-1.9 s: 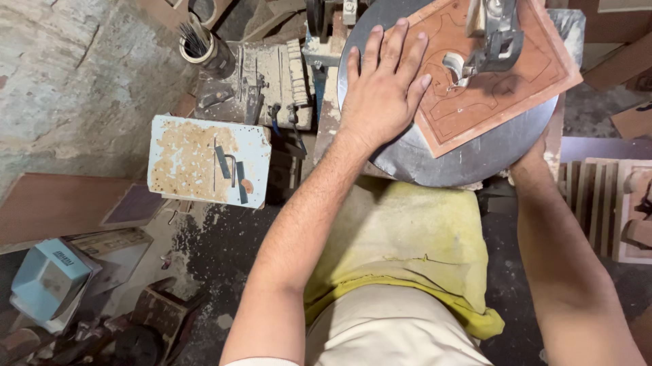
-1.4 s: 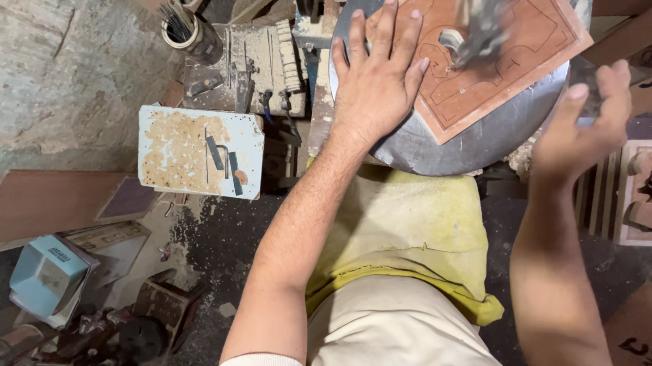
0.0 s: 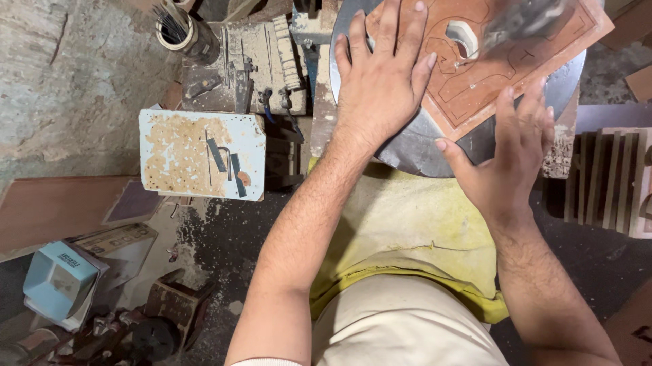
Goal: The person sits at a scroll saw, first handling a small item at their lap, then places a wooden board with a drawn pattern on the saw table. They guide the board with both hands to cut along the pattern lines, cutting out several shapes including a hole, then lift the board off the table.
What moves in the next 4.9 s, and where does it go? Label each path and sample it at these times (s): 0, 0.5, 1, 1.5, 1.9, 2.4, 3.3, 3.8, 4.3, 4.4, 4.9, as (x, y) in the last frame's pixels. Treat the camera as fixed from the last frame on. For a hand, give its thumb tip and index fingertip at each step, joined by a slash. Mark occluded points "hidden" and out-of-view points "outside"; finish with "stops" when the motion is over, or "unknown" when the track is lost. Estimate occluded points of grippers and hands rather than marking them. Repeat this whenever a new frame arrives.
wooden board with drawn pattern: (483, 28) (482, 30) (481, 26) (482, 28) (479, 30) (476, 29) (473, 32) (463, 38) (449, 38) (448, 36) (437, 36)
left hand: (430, 60)/(419, 5) (431, 60)/(419, 6) (430, 61)/(418, 8) (429, 65)/(417, 12) (431, 65)/(418, 11) (430, 62)/(416, 10) (428, 62)/(410, 13) (419, 65)/(404, 20) (418, 85)/(390, 33) (417, 91)/(388, 39) (411, 121)/(385, 70)
right hand: (441, 145)/(506, 94) (442, 145)/(509, 92) (448, 144)/(509, 92) (448, 147)/(510, 97) (452, 150)/(512, 95) (450, 145)/(513, 89) (450, 135)/(515, 85) (454, 132)/(520, 78) (464, 126)/(518, 58) (468, 125)/(518, 55) (498, 113)/(519, 48)

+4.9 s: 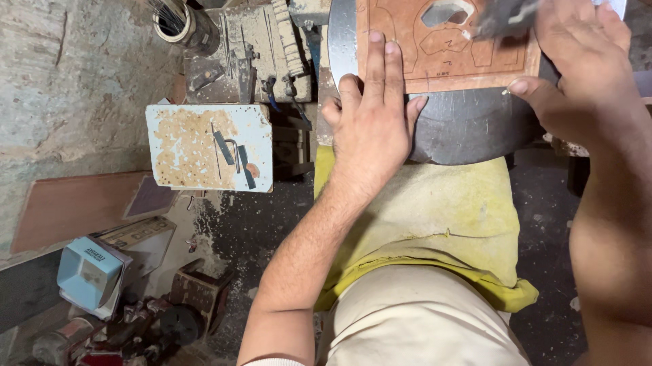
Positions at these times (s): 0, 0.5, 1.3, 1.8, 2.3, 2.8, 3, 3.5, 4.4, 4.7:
wooden board with drawn pattern: (446, 6) (431, 11) (423, 8) (421, 10) (417, 12) (417, 14) (416, 14) (414, 11) (410, 23) (409, 26)
left hand: (420, 102)/(390, 48) (429, 126)/(395, 75) (449, 117)/(435, 25) (449, 105)/(433, 30) (456, 106)/(433, 36) (455, 108)/(432, 43) (456, 104)/(433, 38) (455, 99)/(431, 37) (393, 28)/outside (369, 25)/outside
right hand: (517, 89)/(539, 13) (540, 71)/(541, 40) (498, 77)/(528, 19) (505, 82)/(527, 26) (508, 77)/(528, 26) (503, 73)/(524, 29) (508, 73)/(517, 34) (476, 89)/(501, 23) (466, 80)/(489, 20) (472, 76)/(495, 16)

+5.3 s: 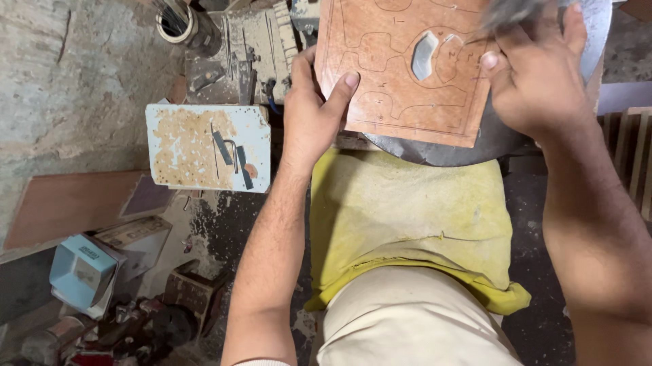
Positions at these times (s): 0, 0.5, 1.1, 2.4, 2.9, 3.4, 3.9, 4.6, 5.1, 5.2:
wooden board with drawn pattern: (404, 53) (408, 67) (411, 74) (412, 57) (412, 45) (415, 34) (419, 26) (422, 18) stops
left hand: (349, 81)/(321, 57) (357, 111)/(329, 79) (366, 125)/(342, 99) (363, 110)/(336, 86) (358, 83)/(328, 53) (354, 56)/(332, 19) (354, 32)/(335, 10) (355, 12)/(340, 7) (353, 16)/(334, 5) (353, 18)/outside
right hand: (487, 60)/(490, 38) (504, 51)/(496, 41) (498, 41)/(489, 27) (511, 37)/(504, 39) (508, 39)/(500, 27) (505, 42)/(499, 27) (499, 41)/outside (501, 39)/(498, 13) (504, 34)/outside (507, 36)/outside

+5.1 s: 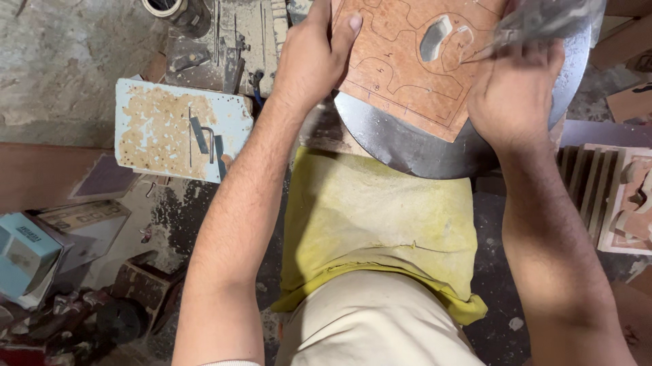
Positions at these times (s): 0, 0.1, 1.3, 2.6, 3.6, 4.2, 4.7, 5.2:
wooden board with drawn pattern: (418, 32) (416, 34) (398, 61) (407, 82) (409, 81) (413, 89) (420, 99) (431, 109)
left hand: (353, 19)/(335, 5) (354, 22)/outside (419, 38)/outside (408, 56)/(408, 8) (424, 36)/(427, 4) (434, 38)/(454, 1) (423, 49)/(436, 10) (397, 71)/(411, 31)
right hand: (492, 60)/(508, 16) (494, 62)/(511, 17) (482, 55)/(490, 28) (486, 117)/(496, 59) (489, 108)/(497, 60) (489, 104)/(497, 76) (485, 95)/(504, 52) (494, 76)/(486, 68)

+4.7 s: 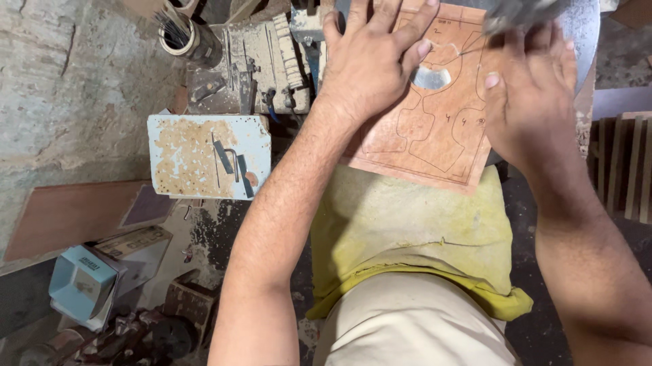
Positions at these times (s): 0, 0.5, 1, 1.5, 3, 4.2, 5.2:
wooden board with drawn pattern: (428, 94) (441, 102) (457, 102) (463, 100) (475, 92) (481, 81) (490, 69)
left hand: (424, 45)/(432, 4) (401, 71)/(409, 29) (405, 88)/(403, 48) (428, 82)/(439, 50) (431, 74)/(437, 42) (434, 63)/(449, 30) (437, 64)/(447, 26)
right hand: (496, 80)/(509, 34) (502, 59)/(493, 52) (513, 44)/(498, 34) (514, 38)/(503, 39) (542, 87)/(542, 51) (551, 68)/(543, 34) (538, 20)/(537, 18)

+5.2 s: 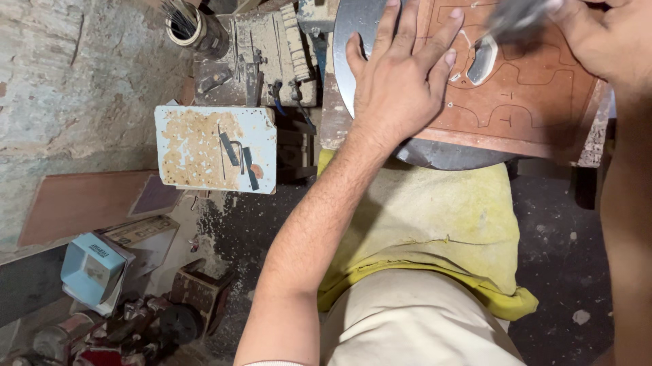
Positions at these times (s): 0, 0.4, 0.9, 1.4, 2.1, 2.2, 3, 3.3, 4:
wooden board with drawn pattern: (503, 63) (505, 57) (508, 57) (509, 50) (509, 43) (510, 41) (505, 33) (508, 29) (501, 15)
left hand: (448, 57)/(459, 18) (450, 59)/(457, 15) (448, 65)/(455, 21) (449, 58)/(453, 12) (451, 51)/(456, 2) (450, 52)/(456, 3) (452, 44)/(457, 5) (451, 47)/(463, 6) (453, 47)/(456, 7)
right hand: (557, 12)/(555, 9) outside (500, 168)/(584, 69) (498, 154)/(587, 55) (490, 152)/(578, 60) (491, 149)/(582, 55) (500, 137)/(591, 24) (510, 126)/(583, 2) (535, 102)/outside

